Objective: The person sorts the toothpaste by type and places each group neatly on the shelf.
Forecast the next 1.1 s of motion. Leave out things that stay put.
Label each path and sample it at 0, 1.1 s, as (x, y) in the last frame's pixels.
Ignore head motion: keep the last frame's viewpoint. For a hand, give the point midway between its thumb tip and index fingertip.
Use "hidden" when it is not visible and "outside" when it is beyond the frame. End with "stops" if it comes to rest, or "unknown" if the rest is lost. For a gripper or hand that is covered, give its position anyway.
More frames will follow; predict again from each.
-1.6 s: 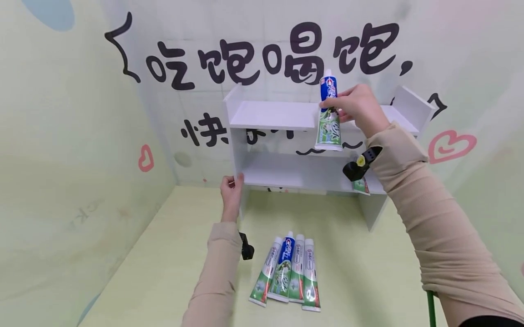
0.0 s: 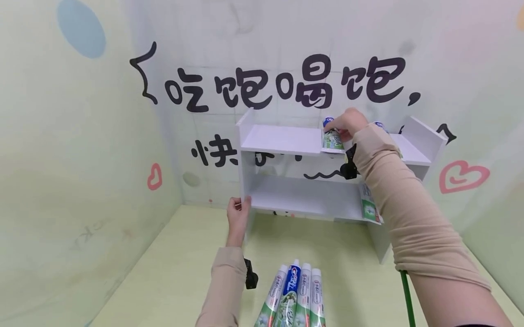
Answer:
right hand: (323, 130) (334, 107)

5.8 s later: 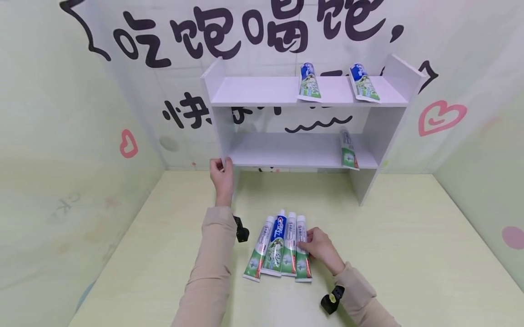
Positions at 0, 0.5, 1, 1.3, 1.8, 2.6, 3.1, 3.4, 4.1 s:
white and green toothpaste tube: (302, 249) (303, 231) (304, 210) (309, 191) (315, 169) (314, 156) (317, 152) stops
right hand: (293, 239) (295, 221) (295, 199) (301, 180) (306, 161) (305, 146) (308, 147) (310, 146) (311, 138)

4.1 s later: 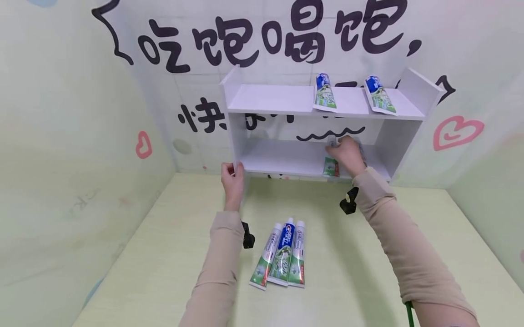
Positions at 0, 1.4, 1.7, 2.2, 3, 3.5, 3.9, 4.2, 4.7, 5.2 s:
white and green toothpaste tube: (297, 255) (297, 255) (297, 255) (297, 255) (298, 255) (299, 256) (300, 256) (301, 253) (303, 246) (303, 235)
right hand: (324, 146) (293, 192) (292, 211) (291, 233) (286, 246) (288, 246) (290, 245) (291, 242) (292, 235) (292, 223)

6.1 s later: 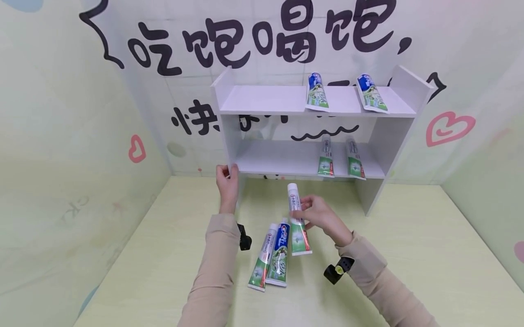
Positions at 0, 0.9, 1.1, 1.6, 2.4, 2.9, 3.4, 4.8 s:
white and green toothpaste tube: (298, 220) (295, 201) (295, 195) (297, 183) (298, 174) (300, 168) (297, 162) (298, 160)
right hand: (287, 208) (283, 191) (285, 184) (288, 173) (290, 162) (292, 156) (289, 152) (289, 153)

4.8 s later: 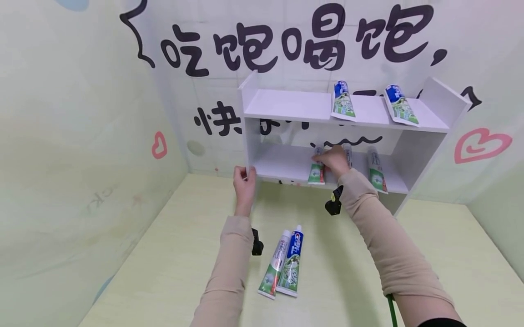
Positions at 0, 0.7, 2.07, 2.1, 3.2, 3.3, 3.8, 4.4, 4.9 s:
right hand: (309, 159) (316, 148) (292, 198) (292, 199) (291, 233) (290, 236) (289, 242) stops

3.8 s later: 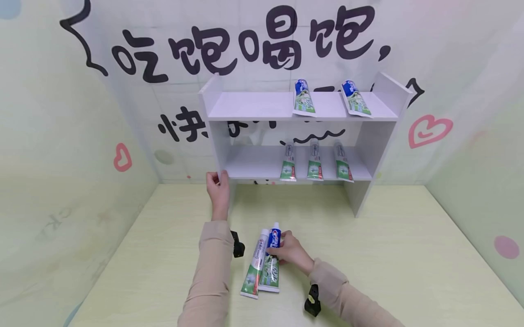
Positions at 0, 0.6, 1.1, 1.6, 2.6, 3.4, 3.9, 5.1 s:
blue and green Crest toothpaste tube: (271, 259) (270, 258) (271, 258) (271, 259) (273, 256) (270, 231) (267, 203) (259, 133)
right hand: (266, 242) (263, 245) (263, 246) (263, 246) (263, 245) (259, 215) (256, 185) (250, 119)

